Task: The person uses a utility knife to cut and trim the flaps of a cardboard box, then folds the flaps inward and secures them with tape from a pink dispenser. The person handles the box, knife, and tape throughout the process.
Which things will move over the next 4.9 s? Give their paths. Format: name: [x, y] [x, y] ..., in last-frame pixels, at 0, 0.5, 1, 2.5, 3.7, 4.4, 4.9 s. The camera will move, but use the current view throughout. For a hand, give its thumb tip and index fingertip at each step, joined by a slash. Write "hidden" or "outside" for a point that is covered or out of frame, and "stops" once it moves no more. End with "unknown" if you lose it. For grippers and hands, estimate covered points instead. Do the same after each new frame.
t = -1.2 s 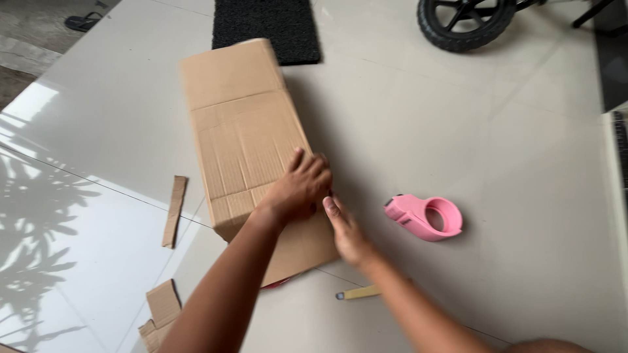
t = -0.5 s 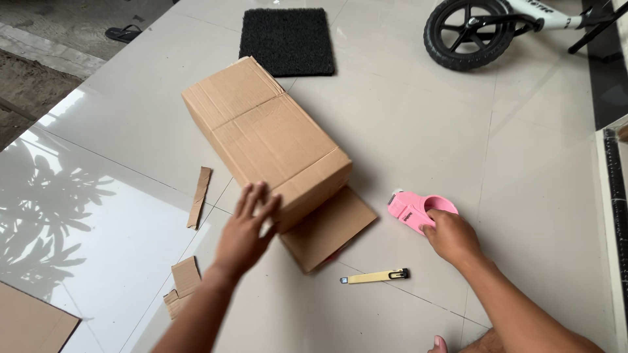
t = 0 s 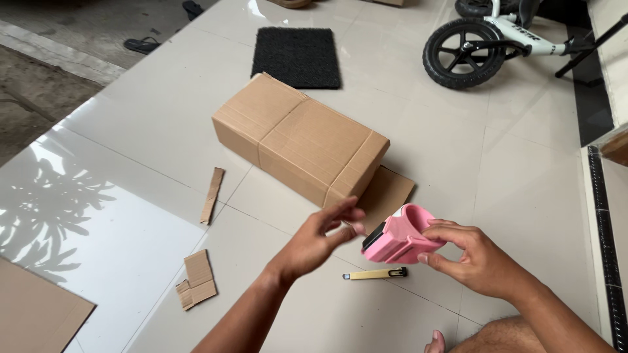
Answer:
pink tape dispenser: [400, 237] [386, 243] [391, 252] [465, 229] stops
strip of clear tape: hidden hidden [322, 217] [348, 210] [345, 218] [342, 221] [335, 220]
left hand: [360, 225]/[356, 198] [340, 226]/[343, 227] [295, 207]/[296, 215] [340, 216]/[339, 214] [338, 231]/[335, 232] [337, 231]/[334, 232] [329, 227]/[326, 227]
right hand: [420, 257]/[417, 241] [406, 254]/[406, 249] [408, 250]/[407, 251] [385, 222]/[369, 198] [358, 209]/[358, 206] [356, 213]/[343, 181] [351, 215]/[328, 190]

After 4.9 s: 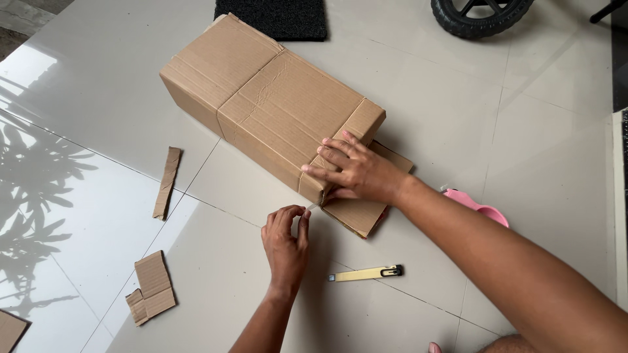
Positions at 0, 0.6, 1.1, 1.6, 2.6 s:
left hand: [307, 213]/[304, 213] [301, 205]/[295, 205] [301, 199]/[294, 198] [275, 173]/[299, 142] [353, 212]/[328, 150]
right hand: [334, 196]/[305, 168] [324, 206]/[304, 172] [314, 206]/[305, 173] [300, 192]/[307, 174] [412, 165]/[397, 166]

